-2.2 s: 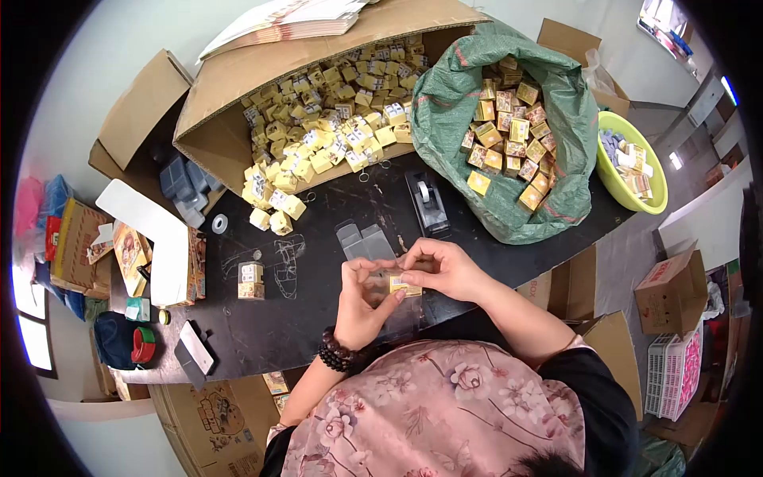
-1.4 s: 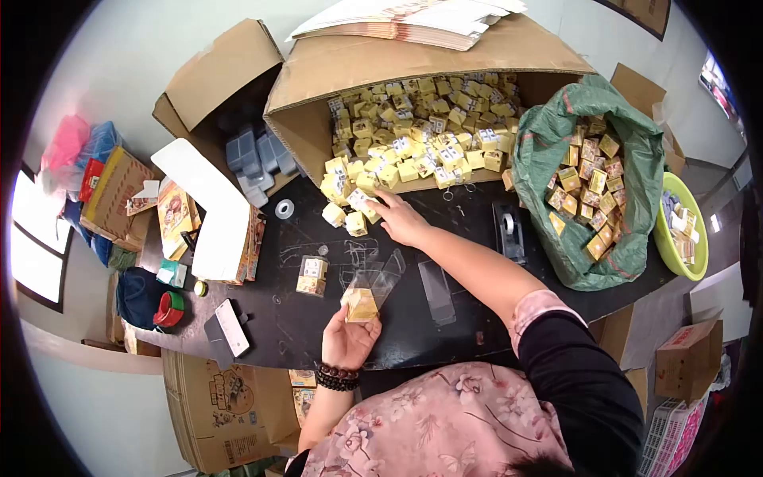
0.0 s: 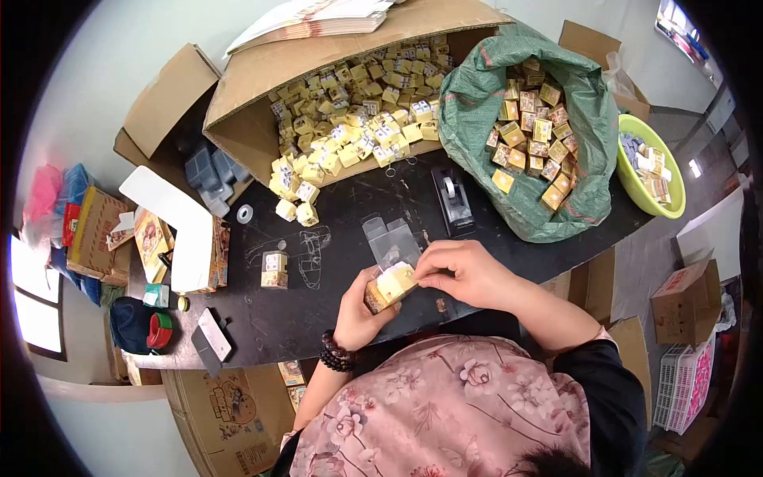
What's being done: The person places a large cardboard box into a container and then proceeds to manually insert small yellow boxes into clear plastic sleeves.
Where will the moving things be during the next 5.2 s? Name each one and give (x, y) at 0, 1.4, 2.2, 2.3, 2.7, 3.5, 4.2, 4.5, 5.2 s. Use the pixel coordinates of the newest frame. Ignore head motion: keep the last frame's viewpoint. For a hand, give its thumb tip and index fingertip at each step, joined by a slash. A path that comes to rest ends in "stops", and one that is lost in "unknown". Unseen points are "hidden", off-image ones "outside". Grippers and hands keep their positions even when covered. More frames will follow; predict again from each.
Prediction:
clear plastic sleeve: (391, 286) (414, 307) (431, 287) (440, 259) (445, 257) (423, 288) (286, 262) stops
small yellow printed box: (379, 296) (419, 321) (432, 302) (440, 272) (444, 269) (428, 302) (285, 272) stops
yellow cube keychain toy: (397, 280) (411, 296) (436, 277) (445, 250) (449, 248) (421, 278) (286, 255) stops
clear plastic sleeve: (391, 243) (391, 243) (391, 243) (391, 243) (391, 243) (391, 243) (396, 247) (404, 263) (402, 307)
left hand: (400, 309)/(389, 271) (407, 305)/(416, 278) (426, 265)/(440, 259) (439, 240)/(446, 227) (449, 235)/(455, 225) (399, 268)/(417, 254) (409, 263)/(377, 229) (402, 272)/(376, 231) (410, 315)/(407, 309)
right hand: (428, 286)/(419, 280) (420, 297)/(423, 285) (465, 248)/(461, 241) (467, 217)/(471, 215) (465, 236)/(466, 241) (424, 279)/(445, 283) (423, 276)/(428, 275) (425, 278)/(429, 266) (433, 295)/(413, 297)

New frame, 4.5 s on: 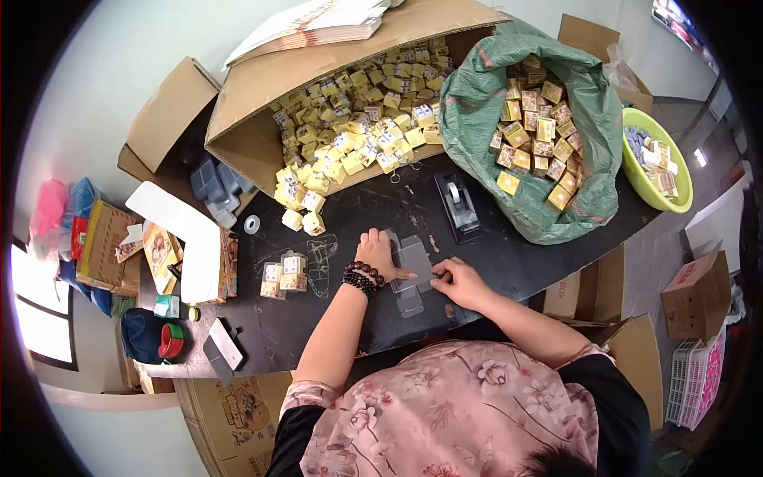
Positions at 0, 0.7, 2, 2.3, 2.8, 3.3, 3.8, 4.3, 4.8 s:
clear plastic sleeve: (411, 270) (409, 315) (431, 269) (427, 273) (425, 275) (433, 270) (431, 299) (422, 299) (456, 275)
small yellow printed box: (508, 182) (508, 182) (485, 257) (467, 263) (450, 265) (439, 277) (432, 287) (417, 286) (456, 268)
left hand: (410, 279)/(383, 239) (417, 323)/(414, 317) (435, 291)/(431, 259) (430, 300)/(430, 268) (432, 300)/(435, 271) (435, 302)/(423, 265) (427, 296)/(404, 269) (414, 294)/(408, 277) (453, 279)/(451, 231)
right hand: (432, 285)/(436, 272) (439, 303)/(420, 305) (484, 266)/(482, 234) (470, 276)/(464, 247) (459, 281)/(456, 254) (444, 295)/(438, 255) (432, 277)/(435, 271) (436, 271)/(428, 261) (474, 217)/(474, 219)

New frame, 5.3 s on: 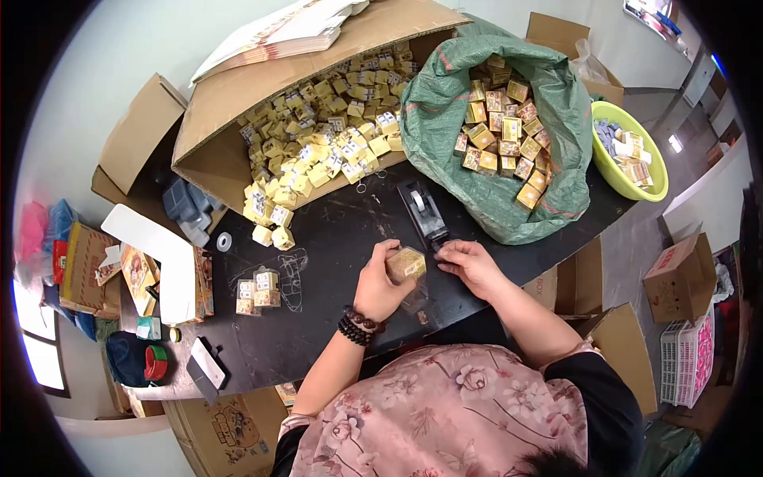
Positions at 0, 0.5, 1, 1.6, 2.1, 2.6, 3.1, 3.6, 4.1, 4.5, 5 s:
clear plastic sleeve: (408, 274) (353, 305) (287, 331) (338, 308) (351, 320) (353, 326) (369, 345) (367, 334) (389, 313) (423, 270) (404, 259)
small yellow printed box: (405, 265) (349, 299) (292, 345) (338, 324) (350, 338) (361, 344) (378, 358) (374, 348) (393, 328) (422, 282) (402, 269)
yellow cube keychain toy: (283, 238) (283, 238) (288, 247) (331, 278) (348, 324) (349, 322) (362, 340) (362, 326) (387, 305) (425, 261) (407, 253)
left hand: (414, 279)/(399, 243) (357, 315)/(342, 281) (270, 344)/(283, 329) (349, 336)/(325, 303) (363, 350)/(340, 315) (367, 353)/(346, 310) (340, 333)/(367, 312) (378, 342)/(368, 312) (374, 297)/(390, 281) (422, 251)/(426, 233) (407, 259)/(404, 235)
right hand: (441, 252)/(440, 255) (352, 308)/(378, 300) (286, 255)/(280, 236) (330, 286)/(321, 260) (371, 323)/(362, 316) (361, 328)/(359, 295) (365, 344)/(357, 329) (363, 322)/(359, 319) (413, 271)/(407, 261) (445, 223)/(443, 224) (441, 256)/(438, 259)

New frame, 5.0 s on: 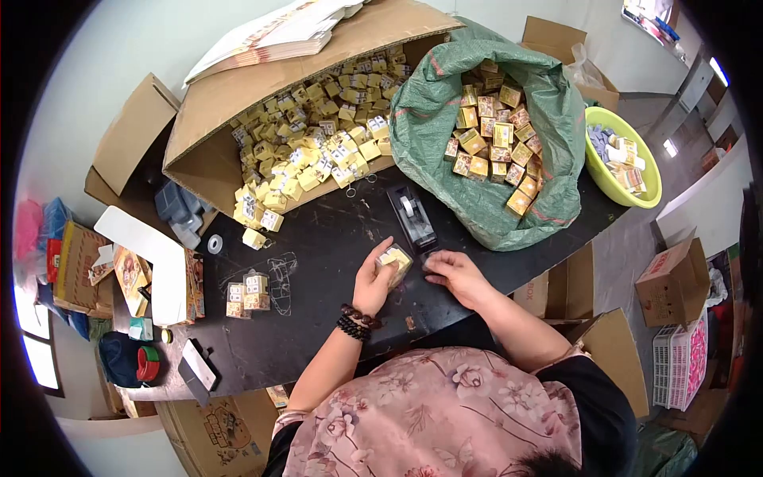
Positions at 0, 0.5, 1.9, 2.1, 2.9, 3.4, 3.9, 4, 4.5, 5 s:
clear plastic sleeve: (392, 265) (383, 314) (277, 295) stops
small yellow printed box: (390, 274) (390, 327) (278, 306) stops
yellow cube keychain toy: (395, 259) (378, 306) (276, 286) stops
stack of flat clear plastic sleeves: hidden hidden (170, 199) (165, 202) (368, 363) (349, 379) (353, 387) (356, 388) (394, 344) (384, 354)
left hand: (394, 265)/(392, 241) (361, 311)/(374, 287) (170, 205)/(176, 208) (167, 210)/(173, 214) (296, 386)/(324, 373) (293, 365)/(306, 370) (308, 386)/(317, 388) (315, 397)/(324, 397) (354, 402)/(354, 390) (366, 387)/(361, 365)
right hand: (429, 263)/(425, 265) (382, 299)/(403, 302) (369, 289)/(370, 284) unknown

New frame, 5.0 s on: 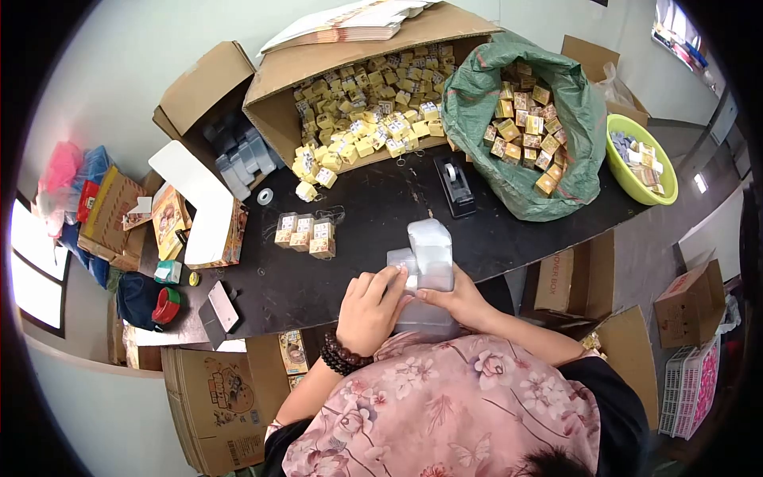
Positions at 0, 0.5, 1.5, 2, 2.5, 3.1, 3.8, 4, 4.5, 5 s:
stack of flat clear plastic sleeves: (423, 274) (410, 285) (397, 237) (380, 203) stops
clear plastic sleeve: hidden hidden hidden hidden hidden hidden (358, 190) (353, 190) (342, 204) (347, 196)
left hand: (404, 300)/(404, 270) (388, 295)/(400, 276) (393, 217)/(392, 215) (367, 183)/(349, 194) (424, 211)/(429, 195) (384, 225)/(376, 216) (361, 206)/(359, 207) (355, 209)/(355, 209) (351, 221)/(353, 224) (356, 229)/(355, 224)
right hand: (419, 293)/(425, 265) (426, 286)/(404, 270) (405, 231)/(406, 228) (385, 198)/(406, 182) (426, 231)/(420, 216) (601, 273)/(608, 273) (430, 228)/(431, 220) (413, 211)/(431, 191) (393, 211)/(399, 196) (378, 206)/(379, 192)

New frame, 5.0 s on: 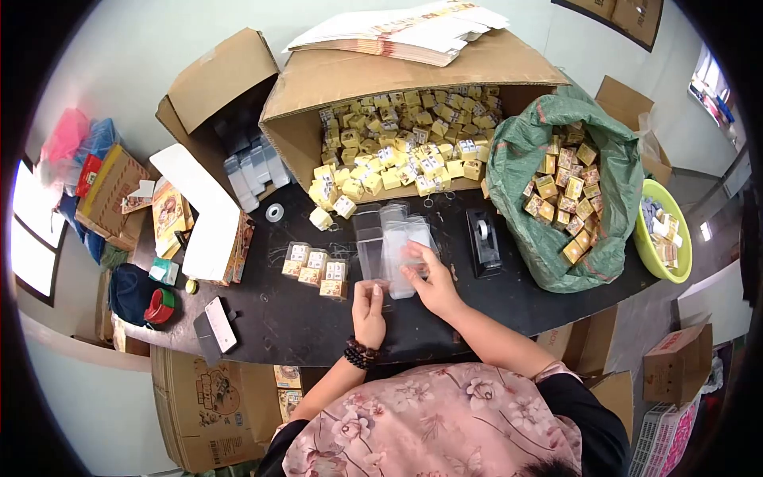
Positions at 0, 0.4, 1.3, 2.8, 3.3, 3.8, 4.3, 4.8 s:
clear plastic sleeve: (371, 248) (408, 307) (430, 355) (429, 303) (439, 306) (439, 311) (438, 311) (441, 303)
small yellow printed box: (573, 250) (573, 250) (570, 254) (476, 307) (481, 299) (474, 312) (468, 303) (470, 297)
left hand: (377, 287)/(376, 280) (414, 308)/(402, 292) (409, 368)/(411, 370) (426, 322)/(423, 298) (427, 322)/(428, 304) (430, 327)/(433, 301) (434, 332)/(439, 305) (434, 330)/(438, 298)
right hand: (405, 268)/(407, 251) (431, 306)/(428, 305) (570, 261)/(575, 246) (477, 317)/(484, 294) (482, 313)/(494, 295) (479, 317)/(477, 295) (475, 314)/(476, 293) (479, 308)/(480, 283)

